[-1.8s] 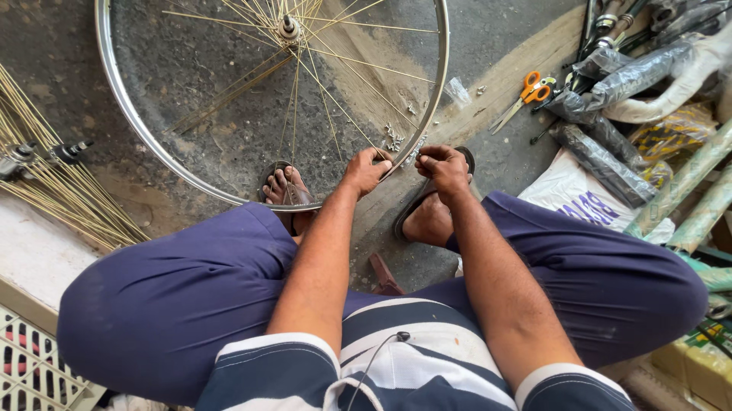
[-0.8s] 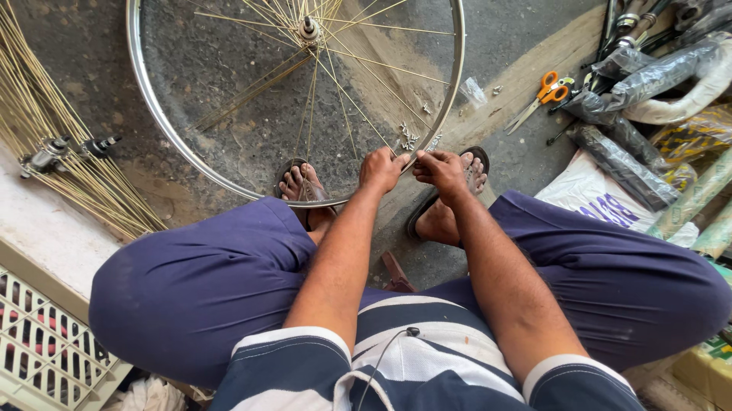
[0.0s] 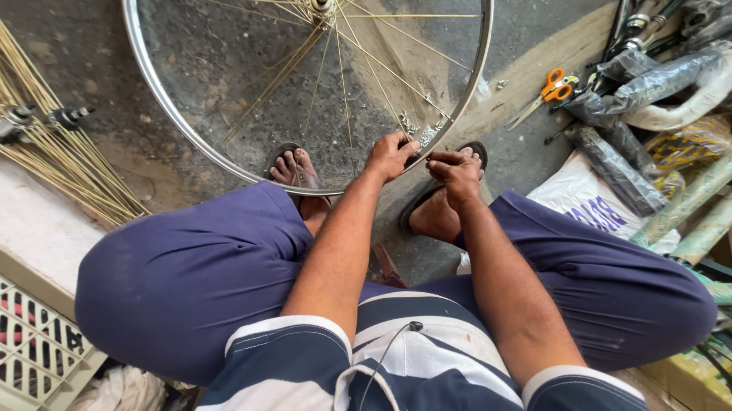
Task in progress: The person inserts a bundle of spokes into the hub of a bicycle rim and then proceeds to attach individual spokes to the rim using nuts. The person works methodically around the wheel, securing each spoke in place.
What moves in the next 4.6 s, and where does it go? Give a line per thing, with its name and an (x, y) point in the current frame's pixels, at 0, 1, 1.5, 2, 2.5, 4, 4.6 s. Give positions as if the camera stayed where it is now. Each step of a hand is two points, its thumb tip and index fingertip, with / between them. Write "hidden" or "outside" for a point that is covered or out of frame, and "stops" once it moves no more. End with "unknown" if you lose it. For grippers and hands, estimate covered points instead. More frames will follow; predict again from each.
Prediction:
silver bicycle wheel with hub and brass-colored spokes: (318, 8) (319, 6) outside outside outside outside outside
left hand: (417, 146)/(410, 146) (424, 137)/(416, 147) (436, 134)/(421, 134) (430, 137)/(418, 134) (431, 138)/(429, 133) (432, 131)/(432, 131) (431, 133)/(426, 128)
right hand: (434, 162)/(432, 154) (429, 154)/(439, 149) (434, 150)/(436, 142) (434, 148)/(435, 141) (434, 144)/(436, 138) stops

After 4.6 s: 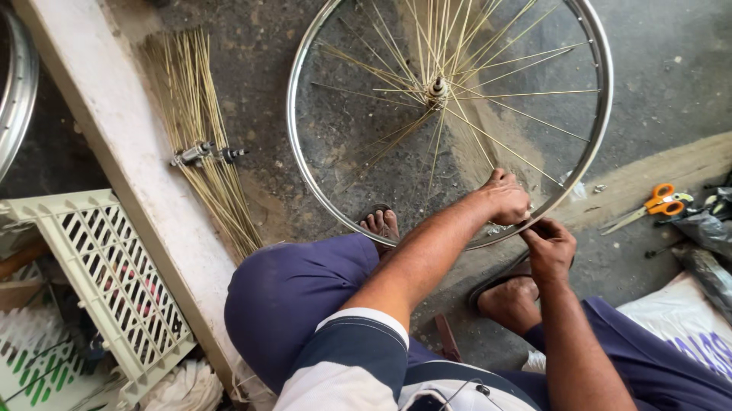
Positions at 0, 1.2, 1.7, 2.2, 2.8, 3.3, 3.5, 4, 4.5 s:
silver bicycle wheel with hub and brass-colored spokes: (439, 92) (431, 99) (421, 83) (427, 98) (436, 105) (443, 113) (444, 118) (451, 116) (458, 129)
left hand: (521, 218)/(516, 213) (468, 142)/(444, 118) (392, 126)/(384, 97) (494, 143)/(483, 138) (525, 192)/(526, 172) outside outside outside outside
right hand: (522, 227)/(527, 219) (527, 215)/(534, 214) (484, 223)/(504, 216) (493, 231)/(533, 208) (539, 210)/(568, 186) (550, 213)/(572, 206) (551, 221)/(570, 219) (565, 216)/(567, 215) (573, 226)/(572, 225)

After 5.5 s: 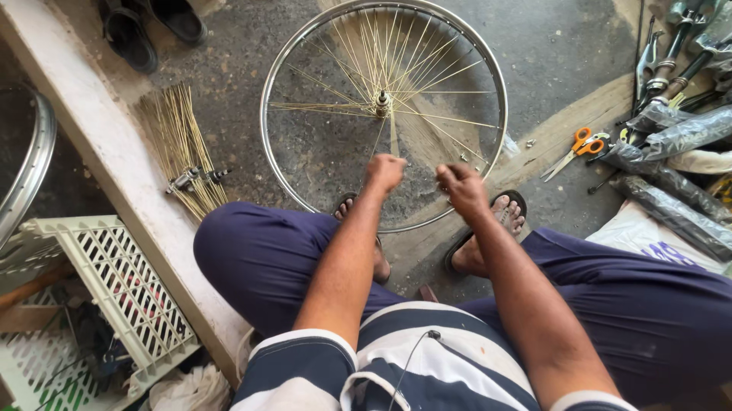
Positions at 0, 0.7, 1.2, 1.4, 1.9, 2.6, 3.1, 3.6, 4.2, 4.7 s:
left hand: (402, 161)/(398, 165) (384, 136)/(388, 144) (382, 92)/(387, 92) (315, 104)/(321, 108) (362, 108)/(362, 120) (347, 116)/(357, 131) (418, 169)/(424, 177) (417, 157)/(409, 162) (455, 192)/(454, 196) (457, 183)/(456, 186)
right hand: (438, 167)/(435, 173) (451, 197)/(454, 196) (452, 195)/(455, 193) (450, 194)/(453, 193) (447, 197)/(451, 196) (448, 195)/(453, 195) (444, 194)/(443, 196) (442, 191)/(439, 193) (492, 190)/(495, 184) (471, 190)/(474, 188)

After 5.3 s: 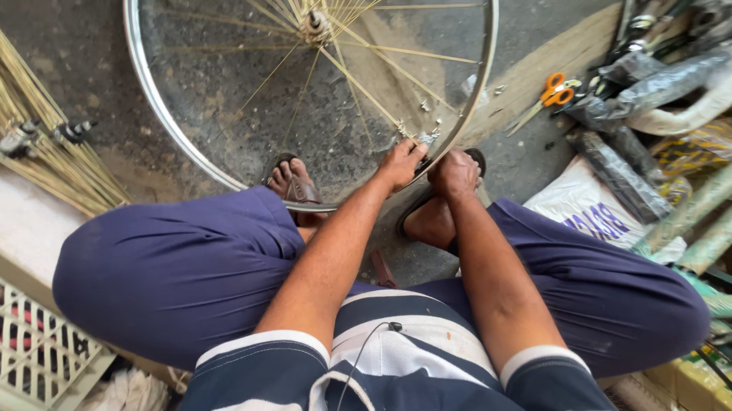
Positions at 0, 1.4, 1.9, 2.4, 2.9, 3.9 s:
silver bicycle wheel with hub and brass-colored spokes: (316, 27) (333, 26) (333, 24) (330, 26) (331, 26) (318, 37)
left hand: (424, 147)/(420, 146) (434, 144)/(433, 149) (435, 146)/(433, 150) (439, 151)/(435, 149) (442, 150)/(435, 147) (436, 163)/(425, 163)
right hand: (433, 166)/(441, 156) (443, 164)/(456, 161) (441, 162)/(445, 154) (438, 164)/(442, 156) (459, 159)/(458, 151) (445, 132)/(448, 126)

